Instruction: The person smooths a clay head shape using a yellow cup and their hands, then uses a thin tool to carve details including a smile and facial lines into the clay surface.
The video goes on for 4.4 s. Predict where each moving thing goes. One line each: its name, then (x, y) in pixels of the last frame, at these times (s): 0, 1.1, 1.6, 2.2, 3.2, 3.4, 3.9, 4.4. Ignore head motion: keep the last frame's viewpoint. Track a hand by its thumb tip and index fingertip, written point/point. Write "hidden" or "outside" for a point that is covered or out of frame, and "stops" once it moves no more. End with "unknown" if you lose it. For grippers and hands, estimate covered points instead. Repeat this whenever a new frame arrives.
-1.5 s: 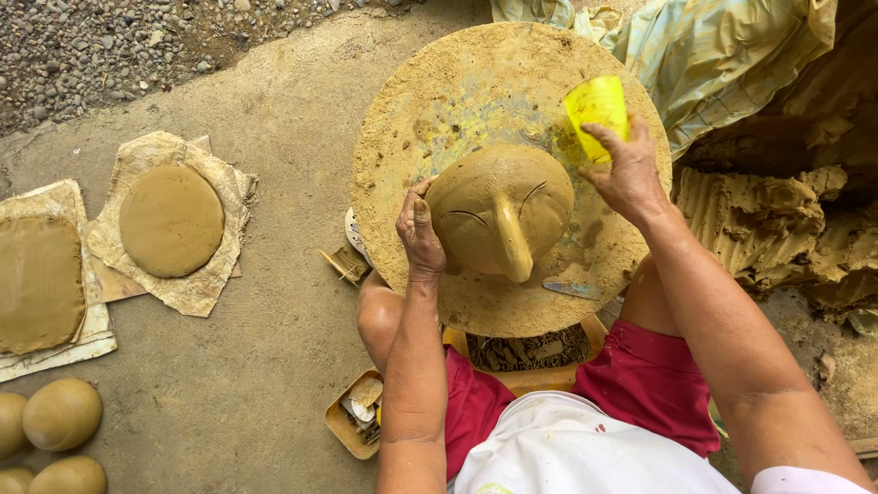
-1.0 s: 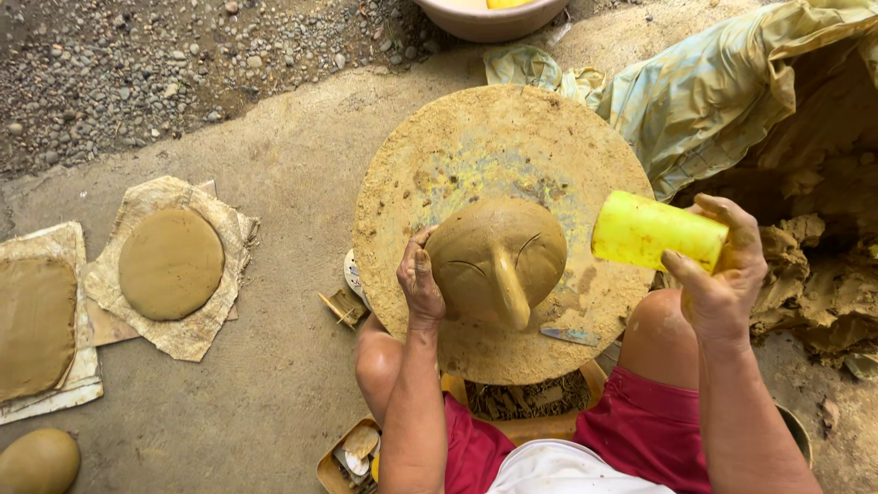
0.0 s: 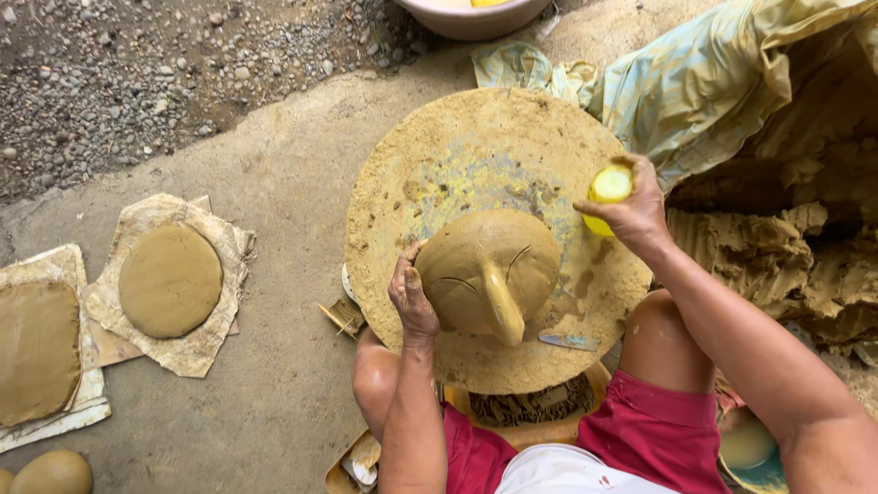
yellow plastic cup: (608, 198) (605, 276) (587, 277) (584, 280) (581, 278) stops
right hand: (575, 203)/(616, 153) (569, 311)/(634, 240) (547, 310)/(626, 247) (544, 311)/(620, 252) (541, 304)/(614, 248) (537, 306)/(612, 252) (536, 306)/(610, 255) (534, 306)/(607, 256)

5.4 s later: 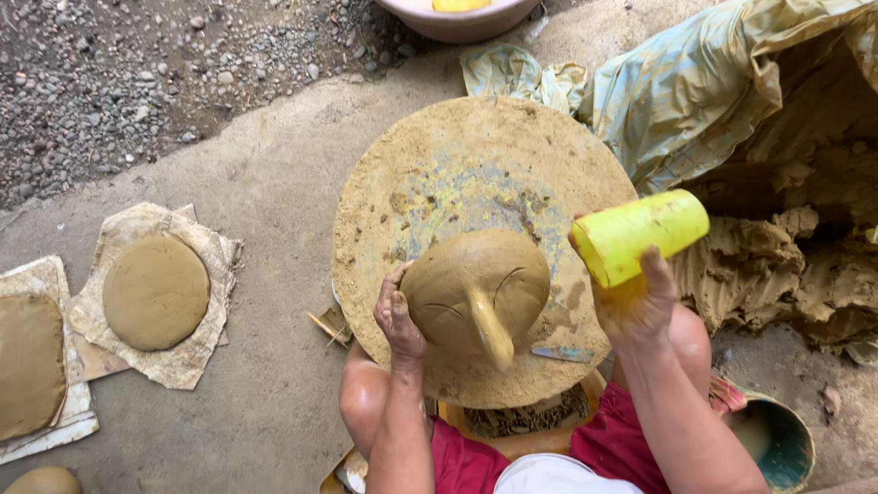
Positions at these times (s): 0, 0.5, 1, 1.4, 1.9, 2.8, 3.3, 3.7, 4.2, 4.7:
yellow plastic cup: (639, 236) (599, 236) (610, 231) (609, 231) (601, 234) (599, 235) (601, 234) (603, 233) (595, 227) (619, 235)
clay head with long nose: (475, 291) (478, 273) (474, 256) (478, 260) (476, 265) (476, 265) (480, 267) (482, 278) (480, 279) (487, 287)
left hand: (395, 294)/(411, 264) (390, 263)/(415, 241) (386, 253)/(407, 228) (392, 261)/(407, 229) (395, 261)/(406, 234) (394, 265)/(407, 238) (423, 290)/(412, 239) (469, 340)/(408, 249) (476, 350)/(413, 268) (488, 355)/(426, 276)
right hand: (651, 252)/(648, 204) (640, 241)/(595, 213) (656, 238)/(596, 207) (653, 236)/(595, 206) (639, 246)/(592, 210) (636, 243)/(593, 210) (636, 242)/(595, 208) (642, 244)/(599, 206) (635, 233)/(584, 202) (648, 248)/(610, 203)

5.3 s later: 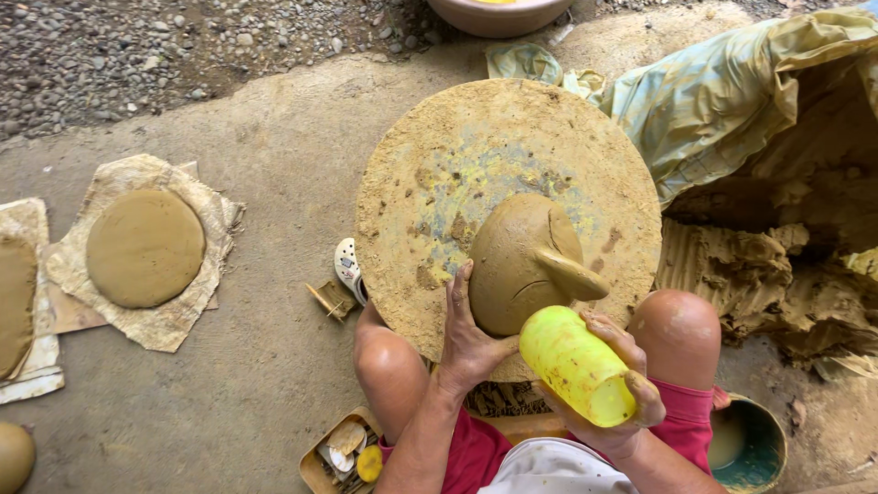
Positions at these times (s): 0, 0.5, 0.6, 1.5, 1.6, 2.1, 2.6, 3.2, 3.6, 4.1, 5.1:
yellow plastic cup: (578, 364) (581, 353) (581, 350) (582, 351) (580, 352) (575, 353) (629, 414) (593, 166) (640, 153) stops
clay head with long nose: (528, 263) (534, 263) (534, 263) (534, 264) (534, 264) (532, 265) (534, 267) (497, 242) (493, 228) (479, 207) (486, 220)
left hand: (536, 341)/(466, 263) (544, 344)/(476, 274) (545, 343)/(479, 274) (547, 346)/(482, 276) (547, 347)/(482, 276) (547, 345)/(484, 277) (544, 342)/(481, 271) (475, 303)/(439, 200) (417, 230)/(431, 184) (415, 229)/(415, 207) (403, 220)/(413, 200)
right hand: (533, 386)/(622, 372) (535, 358)/(624, 361) (533, 356)/(621, 360) (534, 350)/(619, 360) (532, 346)/(619, 361) (530, 346)/(611, 364) (554, 337)/(663, 336) (586, 180)/(630, 130) (589, 184)/(540, 184) (578, 171)/(610, 142) (563, 173)/(520, 166)

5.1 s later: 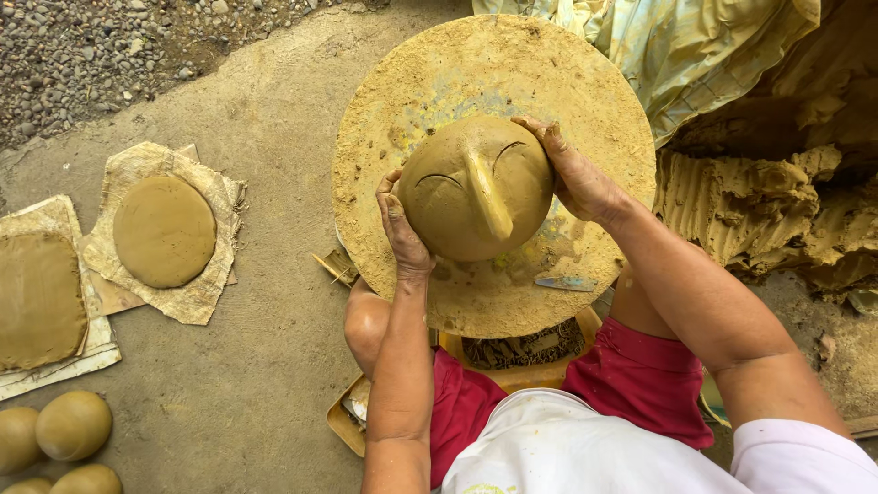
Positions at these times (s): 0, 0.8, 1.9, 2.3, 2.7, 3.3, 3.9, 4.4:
yellow plastic cup: (662, 82) (662, 82) (662, 82) (662, 82) (662, 82) (662, 82) (588, 134) (532, 197)
clay head with long nose: (476, 188) (479, 175) (476, 170) (478, 177) (511, 186) (528, 198) stops
left hand: (388, 198)/(401, 173) (379, 188)/(407, 170) (377, 210)/(395, 166) (377, 222)/(393, 176) (398, 229)/(401, 183) (385, 190)/(352, 177) (360, 186)/(342, 182) (331, 191)/(331, 189)
right hand: (553, 129)/(512, 121) (578, 120)/(530, 108) (582, 116)/(523, 106) (573, 123)/(532, 117) (565, 122)/(549, 118) (672, 94)/(667, 72) (560, 163)/(562, 130) (641, 193)/(639, 166)

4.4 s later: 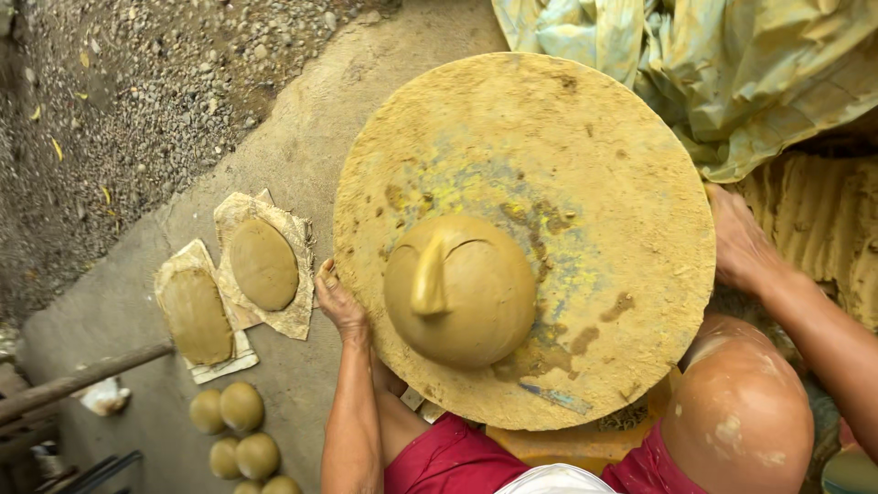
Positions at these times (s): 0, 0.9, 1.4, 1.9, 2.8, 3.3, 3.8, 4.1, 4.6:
yellow plastic cup: (522, 258) outside (416, 399) (424, 410) (406, 398) stops
small blue metal blade: (554, 397) (554, 397) (554, 397) (554, 397) (645, 356) (651, 344) (652, 337) (672, 336) (706, 327)
left hand: (324, 273)/(332, 262) outside (433, 389)/(392, 383) (450, 393)/(431, 375) (370, 424)/(360, 419) (426, 429)/(446, 419) (450, 404)/(451, 400) (438, 416)/(432, 411) (487, 407)/(454, 395)
right hand: (674, 238)/(674, 198) outside outside outside (684, 363)/(686, 359) (686, 332)/(681, 327) (692, 334)/(692, 332) (704, 327)/(705, 318) (740, 323)/(743, 328)

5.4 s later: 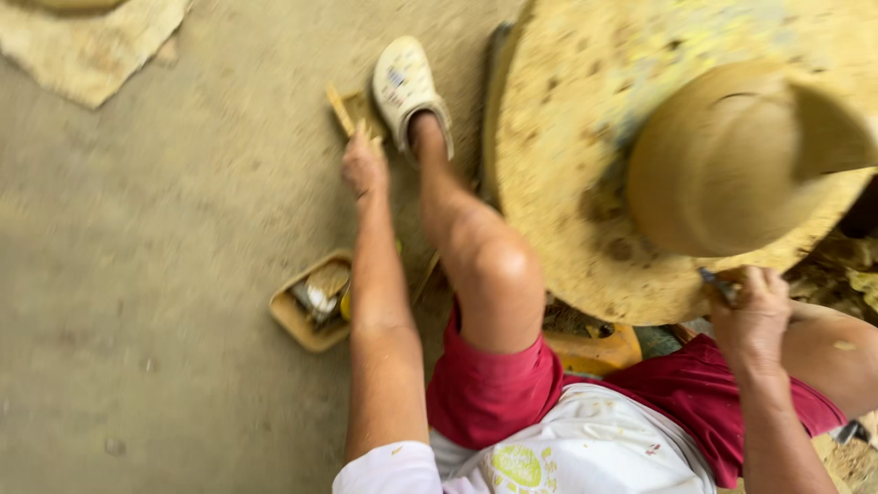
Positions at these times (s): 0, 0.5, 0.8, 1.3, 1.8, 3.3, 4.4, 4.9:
thin wooden carving stick: hidden (356, 149) (493, 298) (831, 384) outside (815, 239) (829, 239) (854, 235)
small blue metal blade: (718, 284) (728, 264) (768, 263) outside stops
round clay-covered pottery wheel: (693, 137) (693, 137) (693, 137) (693, 137) (630, 118) (643, 125) (637, 124) (637, 122)
left hand: (377, 134)/(360, 115) (331, 140)/(332, 142) (394, 262)/(395, 256) (725, 372)/(719, 312) (575, 308)/(552, 241) (570, 279)/(533, 228) (554, 259)/(524, 216) (552, 244)/(514, 208)
right hand: (710, 288)/(724, 288) (686, 272)/(703, 257) (691, 253)/(699, 245) (688, 335)/(689, 318) (714, 261)/(738, 250) (666, 213)/(691, 179) (659, 219)/(685, 183) (689, 218)/(707, 191)

